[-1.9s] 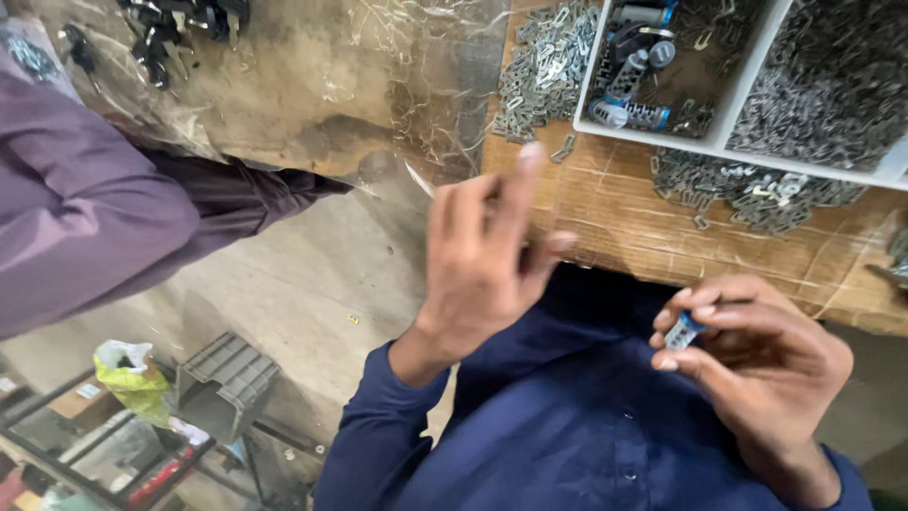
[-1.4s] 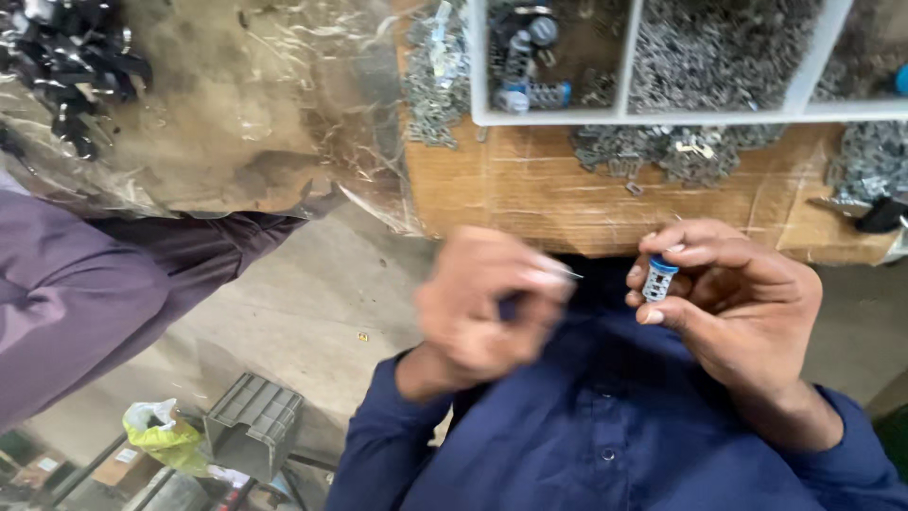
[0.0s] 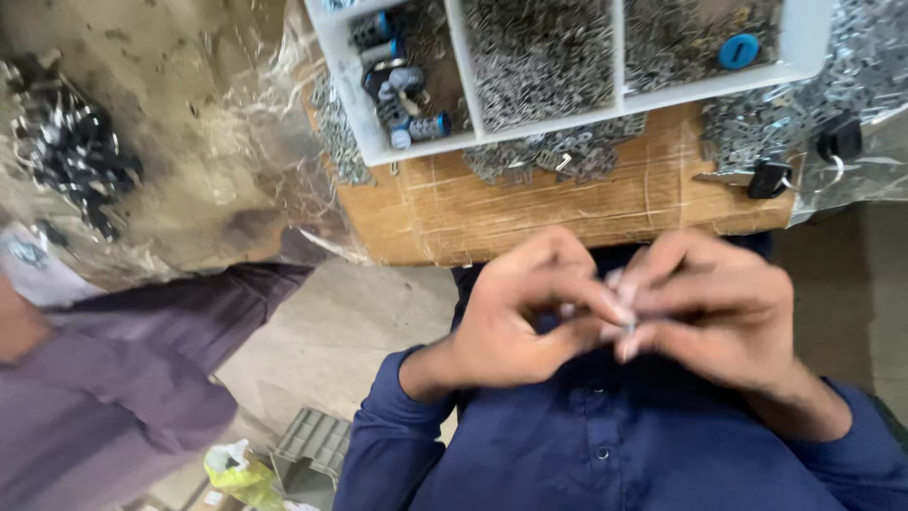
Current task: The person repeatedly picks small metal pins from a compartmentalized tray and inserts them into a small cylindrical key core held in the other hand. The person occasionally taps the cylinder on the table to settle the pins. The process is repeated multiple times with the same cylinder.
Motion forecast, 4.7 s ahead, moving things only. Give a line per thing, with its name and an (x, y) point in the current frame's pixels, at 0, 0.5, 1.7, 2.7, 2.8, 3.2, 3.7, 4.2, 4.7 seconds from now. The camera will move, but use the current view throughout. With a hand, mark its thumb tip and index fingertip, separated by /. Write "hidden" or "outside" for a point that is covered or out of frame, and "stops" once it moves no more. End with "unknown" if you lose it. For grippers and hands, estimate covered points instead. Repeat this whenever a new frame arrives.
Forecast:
lock cylinder core with blue cap: (629, 321) (732, 282) (653, 295) (636, 270) (654, 273) (733, 290) (679, 265) (759, 280) (681, 264)
left hand: (613, 323)/(628, 302) (638, 241)/(648, 209) (545, 260)/(531, 218) (599, 311)/(618, 293) (613, 331)/(620, 300) (669, 227)/(665, 157) (638, 290)/(665, 281) (675, 235)/(670, 178) (648, 290)/(658, 280)
right hand: (634, 326)/(638, 288) (713, 302)/(742, 264) (641, 316)/(661, 275) (635, 303)/(646, 266) (638, 320)/(646, 286) (714, 304)/(743, 265) (671, 286)/(685, 245) (742, 301)/(775, 253) (680, 290)/(696, 241)

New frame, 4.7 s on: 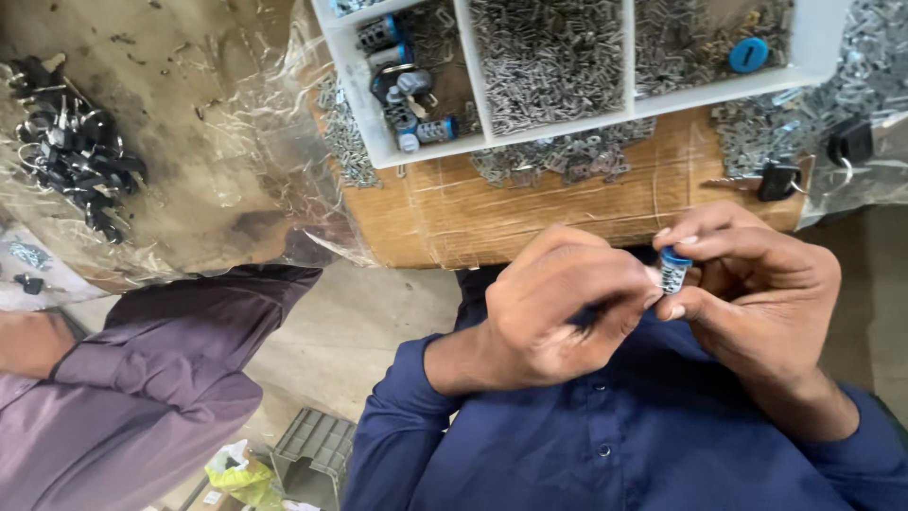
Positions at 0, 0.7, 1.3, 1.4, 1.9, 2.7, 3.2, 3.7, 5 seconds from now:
lock cylinder core with blue cap: (672, 271) (688, 276) (898, 261) (814, 266) (585, 320) hidden hidden hidden hidden
lock cylinder core with blue cap: hidden hidden hidden hidden hidden hidden outside outside (617, 7)
black-headed keys on a ring: (813, 165) (813, 165) (765, 253) (579, 262) (507, 348) hidden hidden hidden hidden
left hand: (638, 297)/(647, 287) (683, 300)/(701, 287) (727, 280)/(732, 250) (596, 312)/(578, 276) (517, 366)/(513, 362) (409, 101)/(382, 66) (521, 88)/(496, 54) (522, 5)/outside (540, 21)/outside
right hand: (671, 297)/(687, 249) (683, 304)/(700, 266) (899, 269)/(878, 258) (819, 282)/(805, 271) (597, 317)/(586, 301) (617, 190)/(613, 104) outside outside (606, 56)/outside

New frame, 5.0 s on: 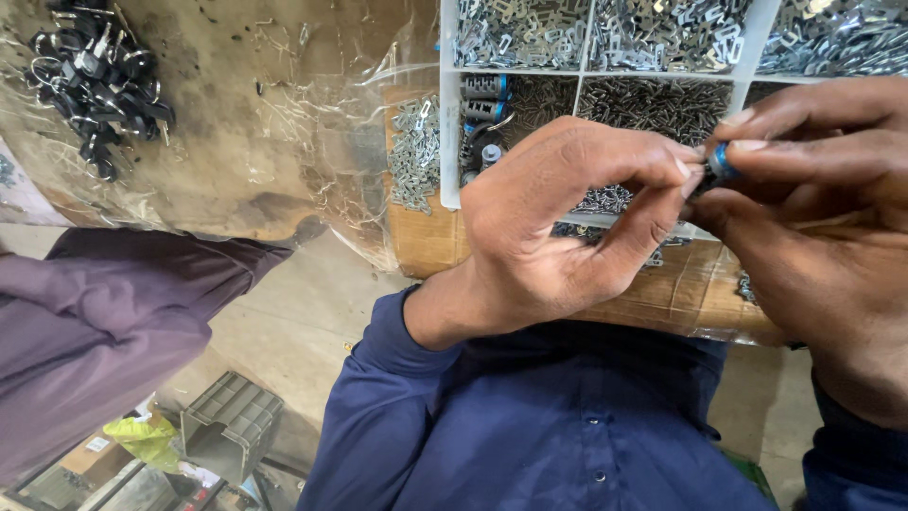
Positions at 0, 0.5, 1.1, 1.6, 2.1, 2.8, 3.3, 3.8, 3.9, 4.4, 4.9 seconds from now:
lock cylinder core with blue cap: (717, 165) (728, 131) (717, 153) (726, 127) (720, 151) (717, 167) (718, 163) (739, 123) (732, 127) (712, 164) (714, 158)
left hand: (676, 184)/(662, 163) (646, 156)/(639, 134) (698, 168)/(684, 145) (684, 154)/(672, 133) (679, 164)/(665, 149) (673, 170)/(635, 166) (683, 180)/(629, 189) (649, 143)/(654, 127) (655, 142)/(655, 127) (669, 181)/(629, 181) (656, 174)/(605, 167)
right hand: (687, 195)/(746, 154) (703, 171)/(763, 110) (695, 180)/(753, 148) (706, 164)/(763, 103) (701, 175)/(757, 124) (685, 193)/(744, 151) (676, 191)/(741, 144) (711, 166)/(764, 107) (712, 169)/(767, 116) (688, 190)/(748, 150) (672, 174)/(730, 142)

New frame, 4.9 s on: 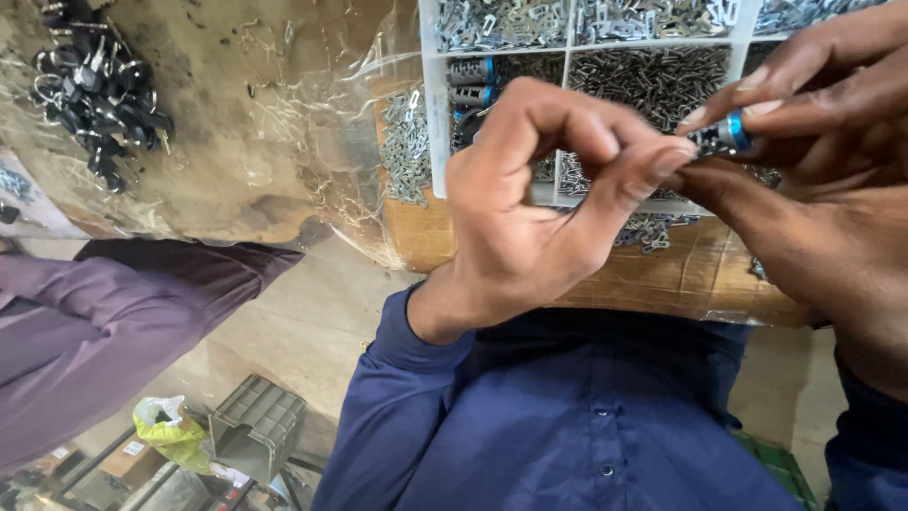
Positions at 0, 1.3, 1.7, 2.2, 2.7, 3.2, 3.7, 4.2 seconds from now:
lock cylinder core with blue cap: (719, 136) (700, 153) (725, 95) (733, 100) (714, 150) outside (829, 371) outside
left hand: (652, 154)/(597, 149) (670, 182)/(655, 157) (657, 130)/(651, 115) (696, 134)/(676, 122) (701, 193)/(677, 161) outside outside (803, 333)/(851, 320)
right hand: (676, 156)/(736, 118) (698, 166)/(743, 132) (711, 132)/(767, 71) (709, 132)/(794, 75) (688, 171)/(736, 140) outside (811, 393)/(862, 372) outside

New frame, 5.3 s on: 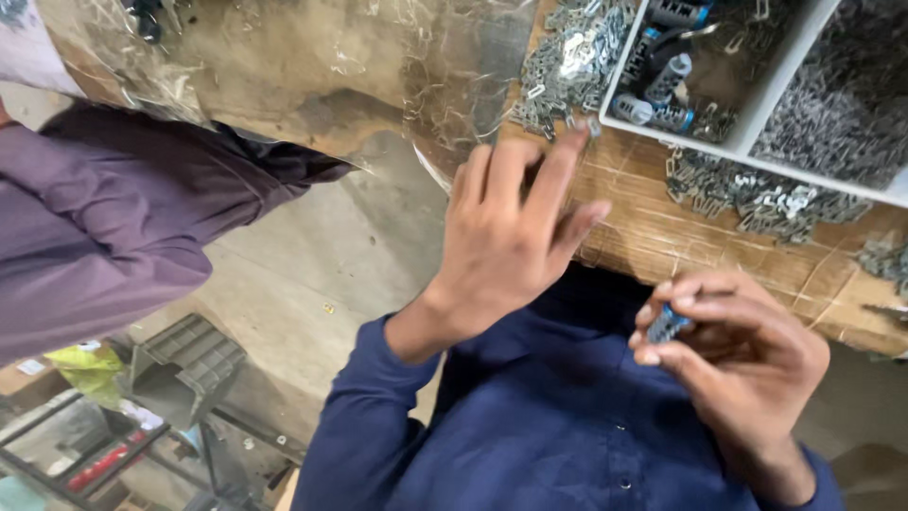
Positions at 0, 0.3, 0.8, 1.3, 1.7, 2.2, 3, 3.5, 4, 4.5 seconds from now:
lock cylinder core with blue cap: (667, 324) (666, 325) (677, 300) (685, 314) (696, 317) (637, 321) (674, 329) (709, 316) (672, 360) (731, 329)
left hand: (613, 202)/(589, 116) (583, 233)/(566, 161) (537, 216)/(551, 194) (548, 268)/(563, 260) (691, 319)/(700, 313) (624, 316)/(644, 309) (574, 255)/(595, 234) (699, 313)/(752, 314) (674, 326)/(712, 312) (651, 290)/(672, 285)
right hand: (655, 343)/(679, 310) (655, 337)/(675, 305) (663, 326)/(695, 283) (668, 332)/(701, 290) (678, 340)/(711, 300) (634, 344)/(648, 297) (666, 345)/(688, 302) (699, 333)/(728, 295) (673, 365)/(694, 327) (716, 346)/(750, 309)

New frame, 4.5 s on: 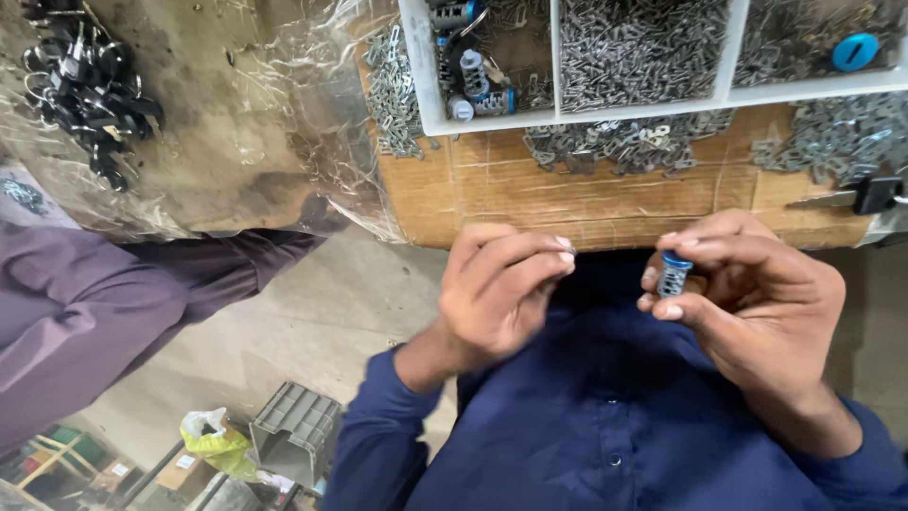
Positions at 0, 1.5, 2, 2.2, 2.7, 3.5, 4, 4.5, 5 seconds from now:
lock cylinder core with blue cap: (672, 275) (694, 273) (671, 276) (664, 284) (680, 277) (717, 282) (696, 266) (685, 268) (711, 286)
left hand: (574, 262)/(580, 253) (644, 281)/(689, 266) (652, 279)/(683, 269) (639, 308)/(687, 298) (637, 300)/(697, 294) (621, 231)/(641, 214) (665, 296)/(686, 283) (636, 295)/(684, 289) (697, 305)/(715, 284)
right hand: (665, 297)/(683, 249) (679, 296)/(700, 251) (666, 300)/(686, 256) (665, 309)/(682, 263) (671, 319)/(690, 275) (703, 301)/(731, 255) (693, 285)/(714, 239) (679, 300)/(697, 255) (696, 310)/(718, 269)

